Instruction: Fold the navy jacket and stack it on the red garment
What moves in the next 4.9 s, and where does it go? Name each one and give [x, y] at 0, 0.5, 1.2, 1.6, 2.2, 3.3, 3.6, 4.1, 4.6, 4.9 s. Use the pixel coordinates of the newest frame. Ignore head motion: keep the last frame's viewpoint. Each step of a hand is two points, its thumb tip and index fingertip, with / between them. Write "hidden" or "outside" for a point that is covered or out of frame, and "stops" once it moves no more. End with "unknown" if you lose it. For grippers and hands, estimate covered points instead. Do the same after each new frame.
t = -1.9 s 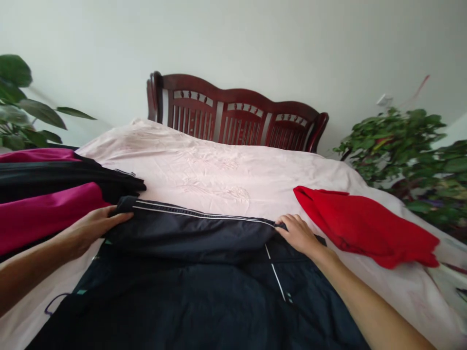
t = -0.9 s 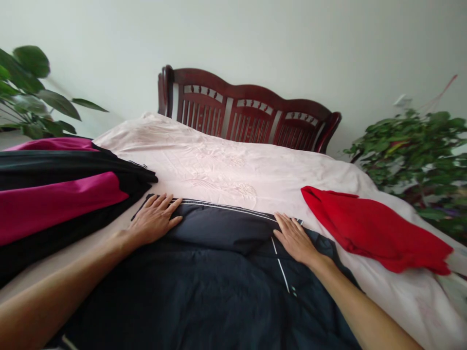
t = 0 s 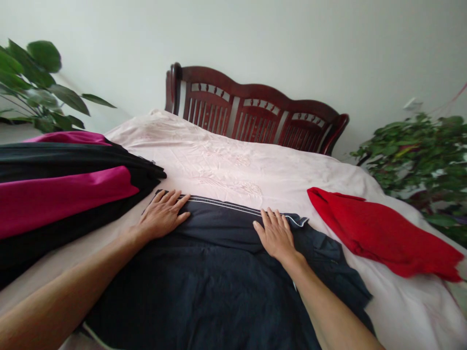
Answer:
navy jacket with white piping: [219, 272] [219, 272] [219, 272] [219, 272] [219, 272] [216, 274] [212, 263] [217, 256] [219, 252] [220, 251]
left hand: [190, 212]/[190, 195] [188, 212]/[190, 195] [187, 211]/[188, 194] [191, 241]/[195, 217] [179, 277]/[186, 243] [242, 251]/[245, 247] [292, 225]/[300, 225] [299, 226]/[294, 229] [299, 227]/[294, 230] [295, 225]/[297, 225]
right hand: [255, 222]/[264, 210] [278, 230]/[288, 219] [280, 229]/[290, 219] [279, 236]/[287, 222] [282, 295]/[278, 265] [321, 242]/[313, 230] [309, 226]/[309, 216] [307, 225]/[304, 221] [310, 233]/[298, 229] [302, 233]/[297, 231]

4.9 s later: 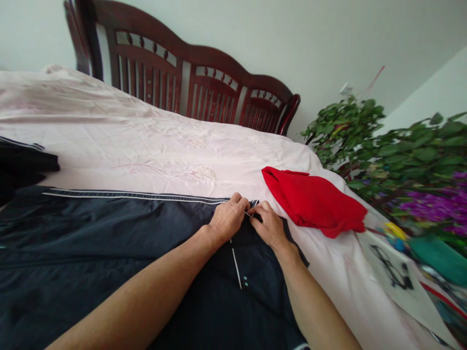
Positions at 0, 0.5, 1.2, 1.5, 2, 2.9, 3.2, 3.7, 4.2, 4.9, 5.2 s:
navy jacket with white piping: [135, 267] [136, 268] [137, 265] [136, 265] [133, 269] [126, 295] stops
left hand: [244, 209]/[247, 208] [242, 218]/[245, 218] [251, 232]/[253, 216] [251, 232]/[254, 216] [251, 228]/[253, 211] [248, 220]/[248, 200] [230, 190]/[231, 183] [210, 203]/[217, 196] [64, 231]/[80, 206] outside outside
right hand: [252, 216]/[248, 214] [251, 212]/[251, 214] [248, 200]/[247, 200] [242, 198]/[241, 199] [252, 199]/[257, 203] [252, 205]/[253, 194] [236, 204]/[237, 193] [229, 211]/[234, 198] stops

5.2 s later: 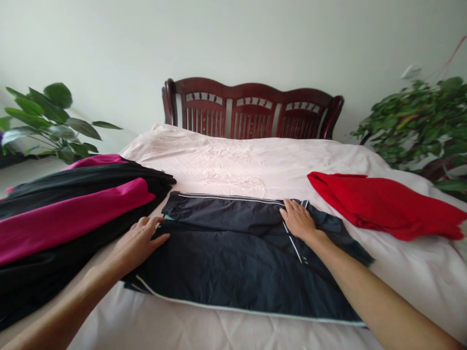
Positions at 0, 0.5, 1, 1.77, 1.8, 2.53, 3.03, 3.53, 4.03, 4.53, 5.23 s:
navy jacket with white piping: [241, 253] [247, 252] [250, 254] [248, 257] [248, 257] [256, 256] [280, 259] [288, 259] [283, 259] [287, 262] [252, 261]
left hand: [168, 233]/[164, 220] [171, 211]/[166, 218] [175, 207]/[172, 213] [170, 220]/[170, 213] [170, 220]/[170, 213] [168, 214]/[167, 213] [229, 198]/[228, 196] [277, 224]/[283, 218] [280, 285]/[286, 253] [235, 232]/[228, 216] [211, 228]/[208, 224]
right hand: [283, 209]/[285, 199] [210, 223]/[217, 205] [202, 235]/[207, 217] [175, 236]/[177, 236] [176, 234]/[178, 234] [200, 222]/[202, 206] [248, 202]/[229, 196] unknown

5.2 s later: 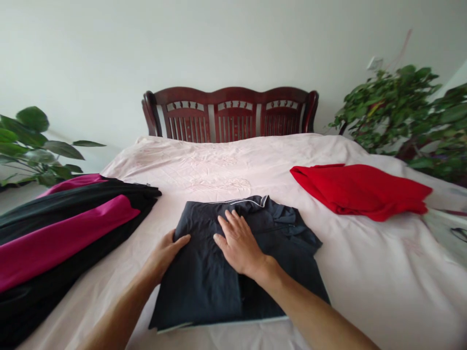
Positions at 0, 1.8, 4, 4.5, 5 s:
navy jacket with white piping: [241, 262] [262, 244] [361, 126] [371, 157] [378, 178]
left hand: [195, 236]/[193, 233] [285, 269]/[279, 243] unknown
right hand: [215, 235]/[219, 217] [272, 209]/[265, 205] [377, 123]/[384, 116] unknown

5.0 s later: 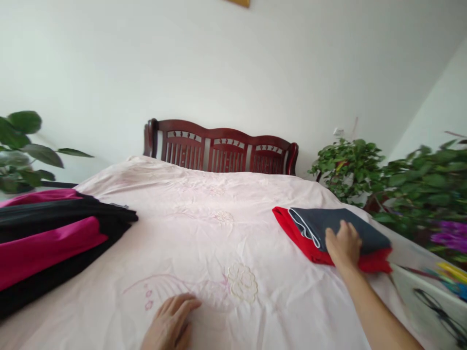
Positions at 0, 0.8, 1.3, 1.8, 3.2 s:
magenta and black jacket: [55, 238] [55, 238] [82, 266] [121, 305] [136, 332]
right hand: [325, 229]/[335, 221] [230, 275]/[227, 263] [231, 273]/[228, 262] [231, 273]/[229, 262] [214, 301]/[202, 290]

